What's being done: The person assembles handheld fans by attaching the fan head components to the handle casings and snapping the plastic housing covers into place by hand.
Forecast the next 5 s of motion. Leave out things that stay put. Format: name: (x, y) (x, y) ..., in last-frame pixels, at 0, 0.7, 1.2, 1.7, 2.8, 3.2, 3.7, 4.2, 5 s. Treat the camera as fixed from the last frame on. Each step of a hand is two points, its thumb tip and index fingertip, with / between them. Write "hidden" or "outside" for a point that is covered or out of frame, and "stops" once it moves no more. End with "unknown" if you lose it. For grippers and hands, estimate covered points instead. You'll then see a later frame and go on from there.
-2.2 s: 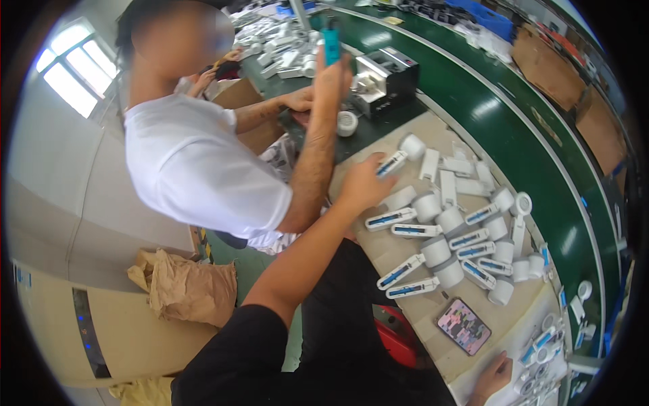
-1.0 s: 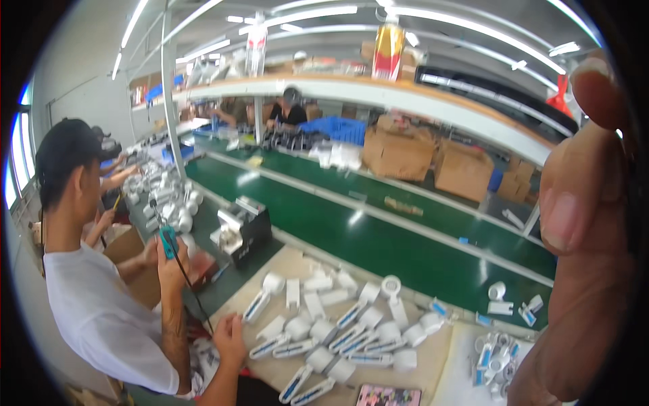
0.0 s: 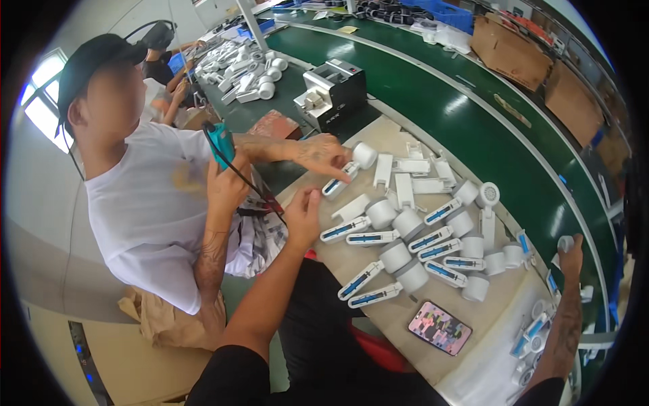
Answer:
white handheld fan: (564, 247) (466, 313) (477, 317) (493, 320) (487, 326) (463, 318) (432, 306) (424, 304) (473, 293)
left hand: (316, 192)/(317, 189) (389, 244)/(430, 262) (446, 339)/(463, 323) (463, 343)/(470, 329) (465, 346)/(470, 337) (456, 350)/(458, 341) (430, 318)/(433, 321) (420, 328)/(428, 307) (465, 304)/(477, 300)
right hand: (563, 249)/(575, 233) (460, 340)/(503, 280) (492, 340)/(509, 294) (503, 336)/(518, 294) (490, 340)/(499, 297) (467, 334)/(470, 306) unknown

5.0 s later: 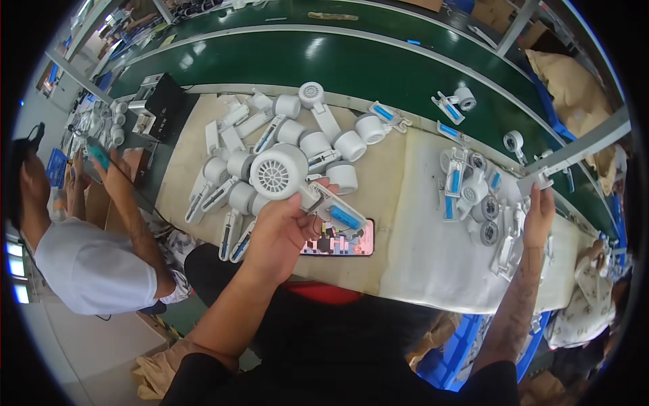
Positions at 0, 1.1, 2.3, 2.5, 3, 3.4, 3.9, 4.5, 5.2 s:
white handheld fan: (291, 181) (282, 193) (188, 173) (187, 170) (185, 178) stops
white handheld fan: (455, 104) (455, 104) (455, 104) (424, 69) (334, 202) (326, 225) (327, 202) (325, 210) (329, 223)
white plastic handle cover: (542, 183) (339, 219) (182, 189) (180, 195) stops
left hand: (293, 196)/(322, 185) (315, 218)/(311, 180) (181, 196)/(171, 193) (183, 189)/(178, 182) (290, 194)/(337, 200) (310, 229)/(312, 194) (320, 225)/(331, 208) (334, 237)/(344, 223) (328, 249)/(336, 238)
right hand: (533, 185)/(534, 173) (336, 225)/(350, 204) (430, 96)/(425, 68) (440, 86)/(446, 70) (358, 226)/(356, 171) (375, 192)/(357, 185) (357, 194)/(365, 133) (359, 199)/(349, 152) (378, 210)/(367, 169)

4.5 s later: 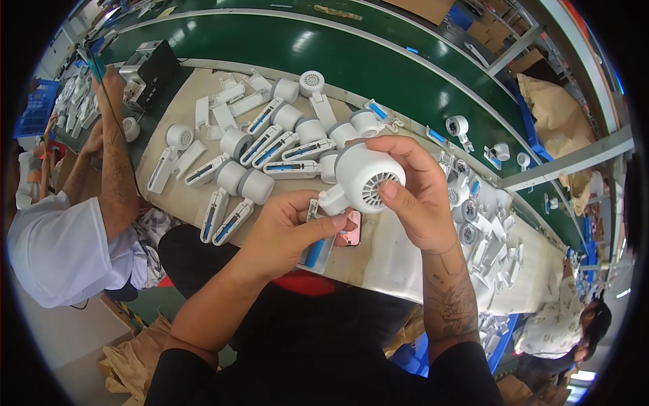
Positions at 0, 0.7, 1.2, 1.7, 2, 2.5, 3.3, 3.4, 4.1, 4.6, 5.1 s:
white handheld fan: (357, 188) (330, 207) (248, 203) (317, 172) (306, 179) (288, 180) (195, 96) (199, 91) (183, 104) stops
white handheld fan: (458, 130) (458, 130) (458, 130) (458, 130) (458, 130) (458, 130) (438, 100) (454, 91) (362, 236) (367, 204) (374, 197)
white plastic handle cover: hidden hidden (479, 217) (344, 209) (335, 213) (327, 217) hidden hidden (174, 119) stops
left hand: (343, 220)/(351, 208) (331, 233)/(336, 225) (267, 221)/(268, 202) (312, 185)/(334, 171) (330, 203)/(327, 174) (310, 205)/(313, 190) (188, 113)/(180, 106) (196, 102)/(185, 96) (320, 211)/(335, 230) (296, 196)/(318, 203) (334, 218)/(342, 218)
right hand: (383, 183)/(374, 138) (384, 199)/(377, 160) (479, 226)/(485, 213) (368, 231)/(388, 196) (348, 233)/(364, 199) (335, 230)/(326, 229) (437, 106)/(447, 87) (455, 101)/(466, 77) (375, 251)/(384, 191) (375, 208)/(382, 171) (383, 204)/(385, 155)

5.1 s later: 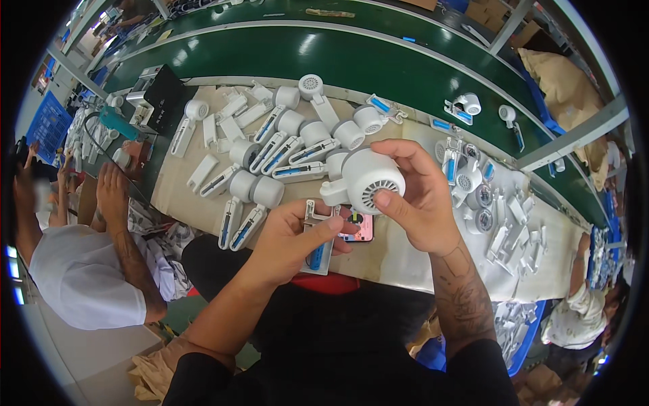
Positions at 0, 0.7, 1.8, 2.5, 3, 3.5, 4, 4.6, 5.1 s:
white handheld fan: (360, 190) (366, 212) (367, 213) (339, 205) (271, 179) (301, 171) (304, 182) (312, 186) (292, 178)
white plastic handle cover: hidden hidden hidden hidden (515, 205) (381, 238) (367, 243) (368, 216) (341, 213)
left hand: (334, 214)/(345, 215) (367, 243)/(371, 238) (362, 254)/(367, 230) (339, 222)/(347, 223) (283, 186)/(299, 180) (323, 189)/(338, 168) (334, 203)/(333, 178) (323, 195)/(340, 179) (323, 207)/(319, 184)
right hand: (375, 196)/(375, 147) (381, 218)/(355, 177) (380, 216)/(355, 180) (395, 178)/(387, 158) (506, 215)/(513, 209) (386, 238)/(395, 210) (357, 247)/(364, 198) (360, 216)/(373, 204) (346, 228)/(350, 229)

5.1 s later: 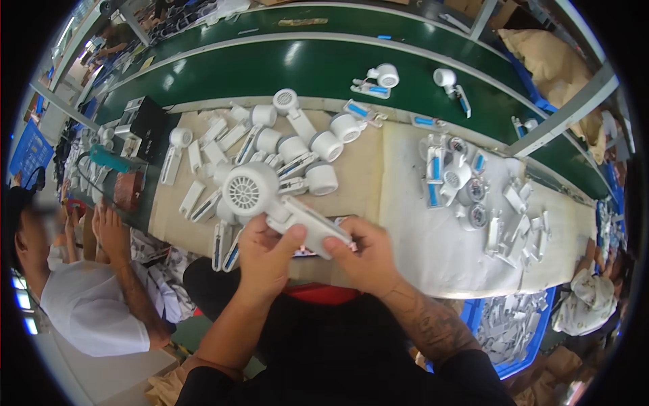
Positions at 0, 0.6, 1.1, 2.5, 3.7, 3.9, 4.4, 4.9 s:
white handheld fan: (266, 200) (143, 195) (170, 197) stops
white handheld fan: (377, 80) (377, 80) (372, 78) (359, 180) (272, 203) (245, 229) (278, 189) (292, 201)
white plastic handle cover: (316, 229) (157, 210) (166, 213) (165, 220) stops
white plastic handle cover: hidden hidden hidden hidden hidden hidden (513, 193) (331, 229)
left hand: (297, 226)/(293, 203) (167, 213)/(161, 208) (176, 212)/(166, 204) (326, 216)/(338, 205) (296, 230)/(296, 208) (271, 252)/(268, 228) (274, 201)/(291, 199) (310, 224)/(317, 203)
right hand: (324, 243)/(331, 244) (341, 101)/(336, 92) (383, 84)/(387, 61) (368, 196)/(361, 128) (472, 158)/(468, 149) (500, 187)/(501, 186) (500, 209)/(509, 193) (331, 243)/(344, 240)

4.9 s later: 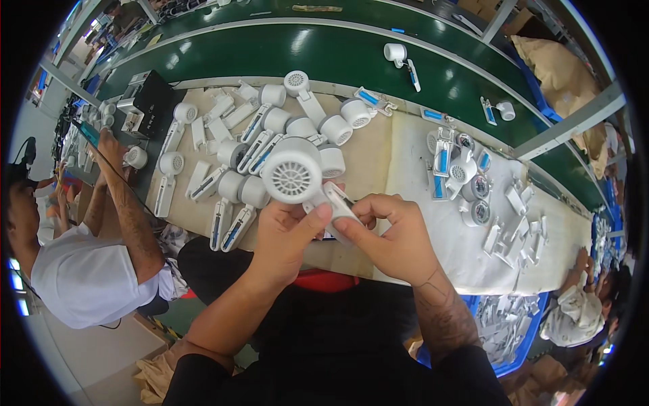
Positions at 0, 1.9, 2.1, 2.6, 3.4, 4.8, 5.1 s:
white handheld fan: (301, 181) (181, 175) stops
white handheld fan: (401, 61) (393, 62) (384, 122) (361, 186) (349, 188) (284, 182) (282, 176)
white plastic handle cover: hidden hidden hidden hidden hidden (532, 175) (380, 247)
left hand: (323, 203)/(329, 183) (180, 178)/(171, 172) (225, 172)/(238, 160) (326, 208)/(332, 182) (342, 224)/(352, 218) (297, 189)/(314, 179) (309, 187)/(320, 169)
right hand: (341, 225)/(354, 223) (377, 61)/(389, 20) (357, 144)/(359, 60) (361, 192)/(362, 143) (349, 192)/(337, 142) (517, 176)/(522, 167) (394, 239)/(376, 209)

